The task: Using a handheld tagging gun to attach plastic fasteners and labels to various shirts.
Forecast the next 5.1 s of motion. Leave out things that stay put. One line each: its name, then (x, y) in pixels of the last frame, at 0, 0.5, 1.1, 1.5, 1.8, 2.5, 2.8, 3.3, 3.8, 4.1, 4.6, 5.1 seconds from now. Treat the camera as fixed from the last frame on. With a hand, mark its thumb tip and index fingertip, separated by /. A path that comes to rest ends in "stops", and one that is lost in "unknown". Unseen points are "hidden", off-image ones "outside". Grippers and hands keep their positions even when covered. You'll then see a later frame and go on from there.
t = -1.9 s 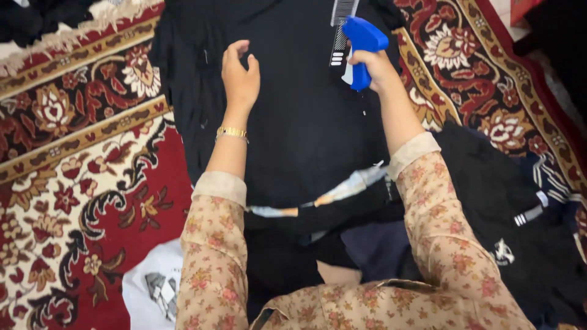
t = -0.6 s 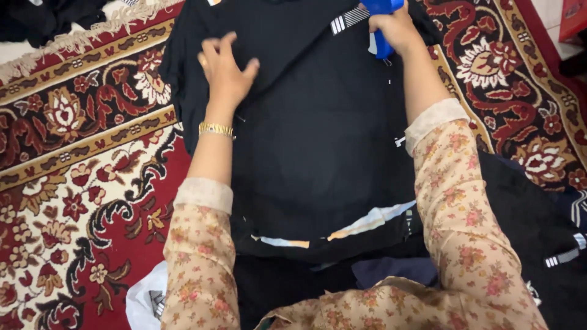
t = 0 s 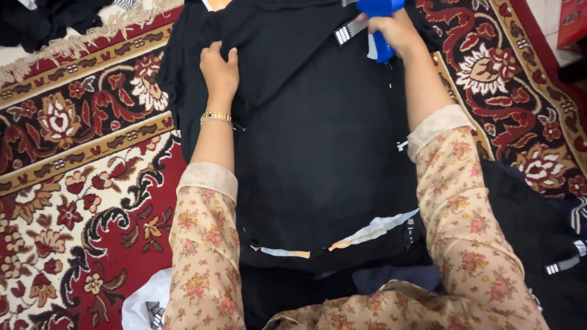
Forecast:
blue tagging gun: (380, 18) (384, 19) (395, 31) (413, 126) (437, 205) (410, 211) (398, 208) (373, 201) (376, 216) (355, 210) (327, 221) (296, 224)
black-and-white striped hang tag: (350, 30) (354, 26) (362, 49) (378, 146) (395, 226) (381, 231) (369, 221) (349, 222) (343, 230) (329, 230) (307, 241) (283, 250)
black shirt: (314, 124) (312, 130) (310, 136) (314, 188) (310, 252) (309, 276) (310, 269) (316, 269) (317, 274) (318, 277) (319, 264) (309, 277)
left hand: (232, 51)/(221, 44) (230, 57)/(224, 52) (246, 93)/(227, 67) (244, 173)/(257, 146) (240, 235)/(257, 207) (237, 234)/(248, 204) (251, 224)/(256, 204) (299, 202)/(299, 196) (304, 215)/(306, 204) (301, 232)/(309, 222) (273, 202)/(255, 197) (260, 221)/(261, 217)
right hand: (374, 32)/(363, 16) (375, 25)/(368, 8) (385, 44)/(381, 21) (409, 146)/(400, 108) (428, 228)/(408, 188) (409, 231)/(393, 197) (392, 224)/(385, 193) (368, 217)/(357, 188) (366, 231)/(358, 199) (345, 225)/(337, 200) (324, 240)/(306, 218) (299, 239)/(279, 217)

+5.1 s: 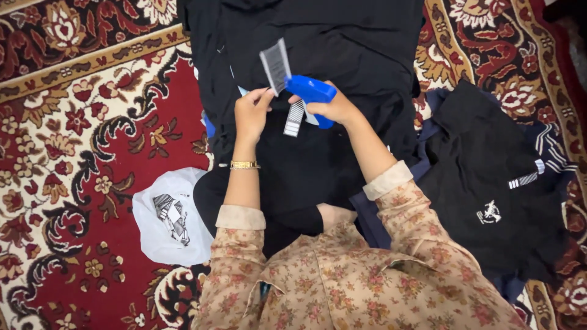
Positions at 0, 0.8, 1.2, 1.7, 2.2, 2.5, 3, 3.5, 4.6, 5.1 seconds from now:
blue tagging gun: (311, 93) (324, 91) (330, 93) (337, 99) (355, 114) (347, 135) (344, 132) (348, 134) (347, 149) (344, 151)
black-and-white striped hang tag: (294, 118) (305, 115) (309, 118) (308, 121) (302, 110) (311, 115) (312, 123) hidden (317, 151) (314, 152)
left hand: (271, 93)/(271, 91) (275, 95)/(278, 90) (294, 113)/(293, 103) (301, 111)/(300, 102) (297, 108)/(296, 100) (304, 112)/(305, 102) (310, 116)/(313, 108) (317, 123)/(319, 113) (299, 112)/(298, 108) (299, 114)/(301, 117)
right hand: (311, 110)/(294, 84) (320, 109)/(304, 81) (325, 112)/(309, 89) (325, 116)/(315, 85) (336, 128)/(331, 103) (332, 147)/(321, 131) (329, 141)/(322, 125) (330, 147)/(334, 108) (332, 166)/(321, 124) (328, 168)/(316, 126)

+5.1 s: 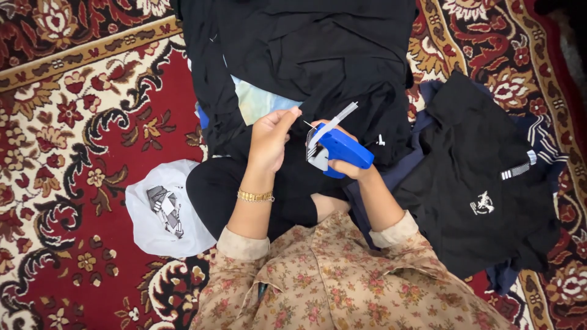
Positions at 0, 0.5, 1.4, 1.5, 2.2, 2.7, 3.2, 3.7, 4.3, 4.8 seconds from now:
blue tagging gun: (342, 149) (343, 150) (345, 149) (346, 149) (345, 151) (346, 152) (348, 154) stops
left hand: (297, 112)/(299, 116) (284, 106)/(287, 108) (306, 123)/(302, 110) (303, 120)/(302, 111) (301, 121)/(293, 104) (304, 125)/(303, 114) (310, 126)/(305, 114) (313, 126)/(306, 120) (312, 128)/(310, 132) (313, 129)/(308, 139)
right hand: (326, 166)/(314, 124) (327, 165)/(316, 124) (328, 166)/(316, 124) (328, 166)/(316, 124) (327, 170)/(317, 127) (324, 170)/(315, 128) (325, 169)/(322, 129) (329, 167)/(325, 128) (330, 167)/(328, 130) (330, 169)/(328, 131)

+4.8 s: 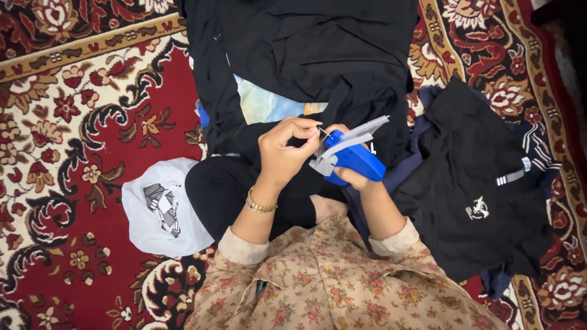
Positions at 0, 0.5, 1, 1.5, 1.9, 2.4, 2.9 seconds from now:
blue tagging gun: (353, 159) (353, 158) (355, 168) (357, 170) (350, 158) (347, 152) (333, 141)
left hand: (317, 130)/(312, 139) (322, 131)/(318, 137) (322, 139)/(321, 137) (322, 144)/(324, 146) (323, 136)/(323, 128) (323, 132)/(322, 126) (311, 127)/(309, 120)
right hand: (331, 170)/(331, 132) (330, 164)/(328, 135) (332, 167)/(345, 116) (342, 169)/(334, 130) (328, 162)/(330, 118) (328, 162)/(328, 114) (321, 150)/(324, 123)

